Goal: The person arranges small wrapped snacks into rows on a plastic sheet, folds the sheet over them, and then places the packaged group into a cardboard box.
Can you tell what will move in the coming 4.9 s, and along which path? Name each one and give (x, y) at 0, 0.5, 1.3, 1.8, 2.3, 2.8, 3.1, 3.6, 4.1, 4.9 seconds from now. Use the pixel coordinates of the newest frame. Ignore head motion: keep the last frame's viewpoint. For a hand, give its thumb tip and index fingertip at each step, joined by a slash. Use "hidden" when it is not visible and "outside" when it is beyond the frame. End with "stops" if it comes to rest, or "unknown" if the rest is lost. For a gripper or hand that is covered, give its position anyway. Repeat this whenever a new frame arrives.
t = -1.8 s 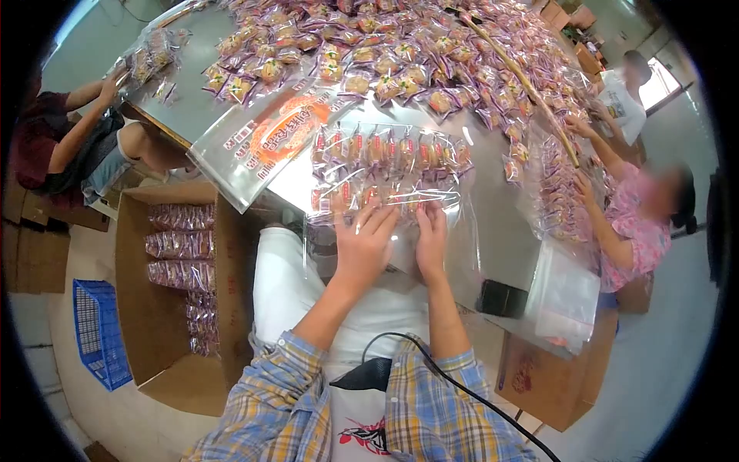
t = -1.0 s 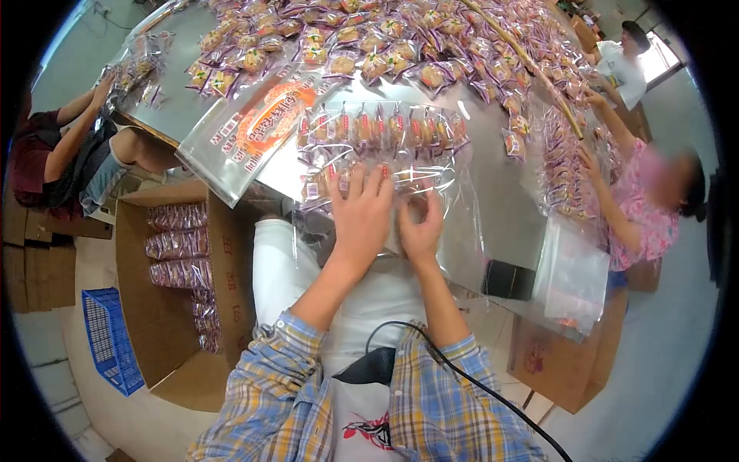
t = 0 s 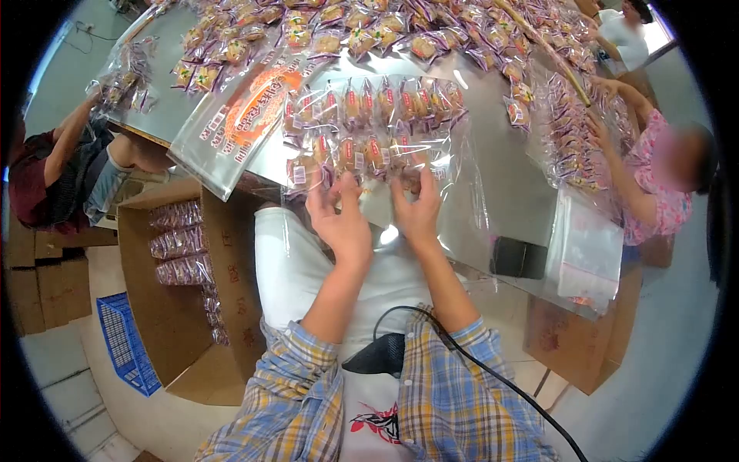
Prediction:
clear plastic bag with rows of snacks: (379, 157) (380, 156) (378, 157) (377, 158) (378, 155) (375, 152) (376, 148) (376, 145) (369, 144) (372, 154)
handful of purple-wrapped snacks: (435, 43) (435, 43) (435, 43) (435, 43) (435, 43) (435, 43) (435, 43) (435, 43) (436, 42) (392, 293)
left hand: (343, 174)/(321, 168) (351, 175)/(342, 170) (360, 183)/(369, 156) (369, 176)/(374, 153) (328, 185)/(288, 187) (350, 220)/(312, 202) (390, 205)/(399, 177) (387, 164)/(385, 140) (388, 170)/(390, 142) (389, 166)/(392, 136)
right hand: (396, 181)/(412, 151) (394, 186)/(410, 153) (394, 184)/(409, 150) (390, 187)/(410, 151) (396, 182)/(406, 147) (399, 177)/(423, 140) (403, 306)/(389, 294) (431, 54)/(453, 26) (429, 52)/(437, 35) (422, 316)/(401, 282)

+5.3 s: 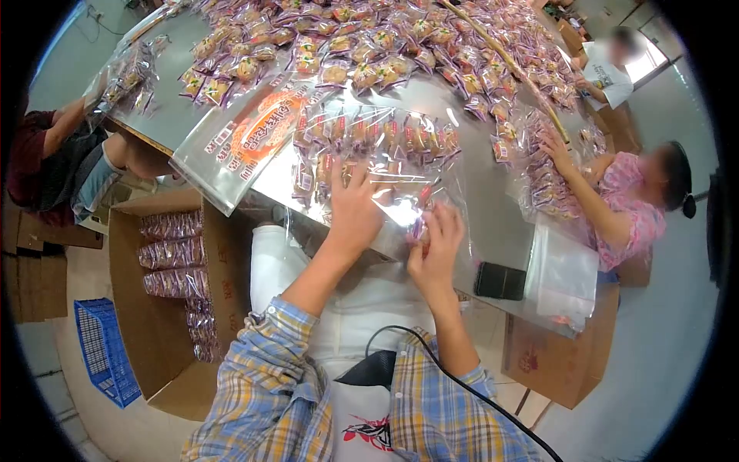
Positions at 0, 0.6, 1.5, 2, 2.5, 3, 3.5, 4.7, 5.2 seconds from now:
clear plastic bag with rows of snacks: (375, 185) (376, 184) (377, 182) (375, 181) (376, 182) (376, 183) (376, 181) (377, 180) (386, 173)
handful of purple-wrapped snacks: (430, 215) (419, 203) (424, 202) (430, 192) (430, 207) (424, 185) (422, 183) (430, 182) (432, 174)
left hand: (388, 193)/(391, 175) (392, 203)/(411, 183) (398, 196)/(408, 175) (398, 208)/(408, 175) (395, 206)/(409, 176) (398, 212)/(413, 186) (412, 209)/(424, 188) (417, 196)/(422, 174) (440, 196)/(441, 179)
right hand: (417, 242)/(421, 215) (421, 226)/(426, 199) (437, 204)/(439, 200) (433, 198)/(444, 189) (421, 223)/(456, 213) (429, 204)/(441, 193) (422, 208)/(432, 186) (434, 203)/(442, 179) (445, 246)/(442, 217)

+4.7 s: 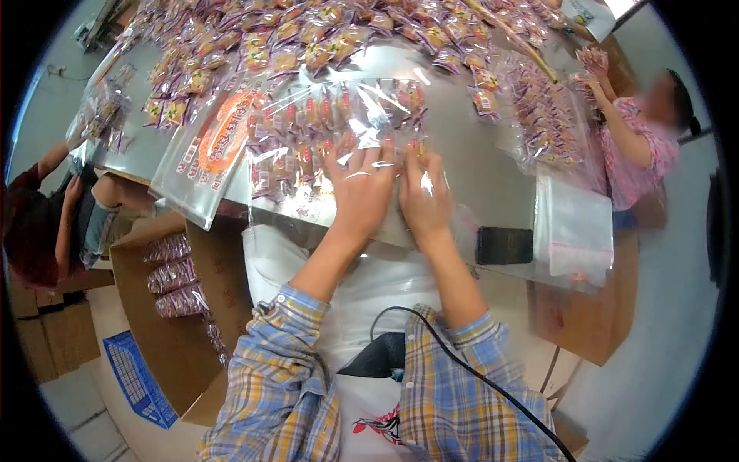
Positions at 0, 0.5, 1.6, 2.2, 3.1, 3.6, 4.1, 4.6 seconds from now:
handful of purple-wrapped snacks: (398, 152) (399, 143) (406, 142) (412, 143) (414, 137) stops
left hand: (387, 171)/(387, 145) (414, 165)/(413, 146) (406, 161)/(407, 141) (392, 157)/(398, 135) (388, 152)/(394, 132) (383, 162)/(394, 136) (376, 171)/(370, 140) (371, 155)/(367, 122)
right hand: (411, 173)/(414, 145) (423, 221)/(412, 190) (423, 218)/(425, 196) (416, 191)/(407, 148) (416, 161)/(411, 145) (406, 150)/(403, 127) (403, 157)/(391, 125) (389, 163)/(380, 124)

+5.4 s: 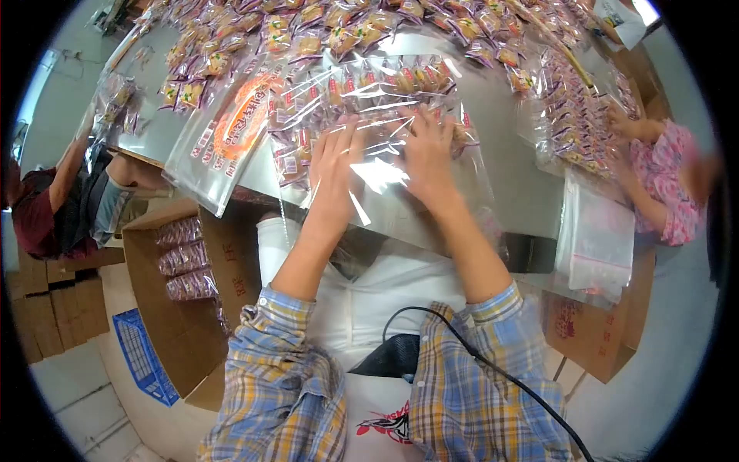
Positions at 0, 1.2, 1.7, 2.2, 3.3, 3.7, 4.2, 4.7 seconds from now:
clear plastic bag with rows of snacks: (369, 141) (372, 138) (371, 139) (374, 142) (366, 147) (353, 148) (357, 148) (365, 150)
left hand: (366, 156)/(365, 122) (404, 155)/(398, 119) (396, 148)/(401, 117) (435, 162)/(438, 123) (353, 214)/(356, 184) (290, 225)/(256, 210) (283, 233)/(279, 212) (371, 264)/(370, 236)
right hand: (391, 146)/(383, 121) (421, 150)/(412, 114) (424, 147)/(415, 110) (425, 237)/(429, 210) (397, 196)/(391, 157) (305, 187)/(288, 146) (297, 178)/(287, 154) (381, 196)/(379, 164)

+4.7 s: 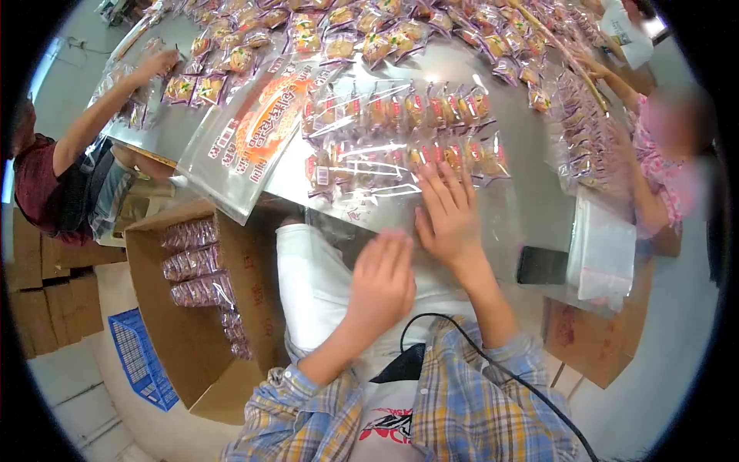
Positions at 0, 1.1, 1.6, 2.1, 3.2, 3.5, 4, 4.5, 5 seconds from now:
single purple-wrapped snack: (538, 99) (538, 99) (538, 99) (538, 99) (536, 94) (523, 104) (451, 303) (457, 210) (444, 197)
left hand: (408, 278)/(409, 251) (399, 183)/(407, 159) (413, 189)/(420, 169) (405, 180)/(413, 161) (410, 180)/(424, 162) (407, 180)/(423, 160) (417, 178)/(418, 157) (415, 178)/(414, 158) (408, 185)/(411, 162)
right hand: (419, 211)/(421, 180) outside (419, 361)/(419, 344) (426, 252)/(439, 249) (526, 98)/(539, 78) (517, 109)/(527, 94) (459, 298)/(437, 270) (436, 229)/(462, 186) (418, 210)/(451, 180)

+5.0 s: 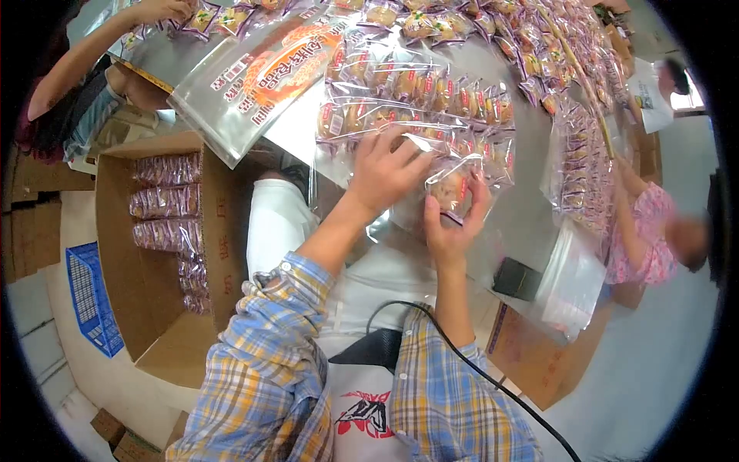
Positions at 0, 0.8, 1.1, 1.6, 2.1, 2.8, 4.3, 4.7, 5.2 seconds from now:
clear plastic bag with rows of snacks: (416, 147) (417, 144) (417, 141) (423, 145) (428, 146) (430, 141) (430, 132) (437, 130) (430, 122)
handful of purple-wrapped snacks: (492, 158) (492, 158) (492, 158) (494, 156) (495, 154) (491, 146) (497, 132) (499, 128) (488, 120)
single purple-wrapped snack: (451, 192) (444, 187) (442, 177) (446, 175) (446, 172) (446, 148) hidden hidden hidden
left hand: (422, 170)/(433, 149) (421, 160)/(427, 144) (424, 158)/(430, 143) (422, 157)/(430, 140) (423, 158)/(428, 147) (421, 150)/(423, 140) (432, 150)/(440, 126) (467, 147)/(468, 129) (458, 141)/(461, 111)
right hand: (428, 197)/(468, 178) (427, 183)/(447, 168) (428, 176)/(444, 155) (447, 181)/(460, 163) (440, 185)/(450, 166) (437, 163)/(441, 142) (460, 153)/(466, 128) (480, 162)/(485, 132) (475, 143)/(478, 115)

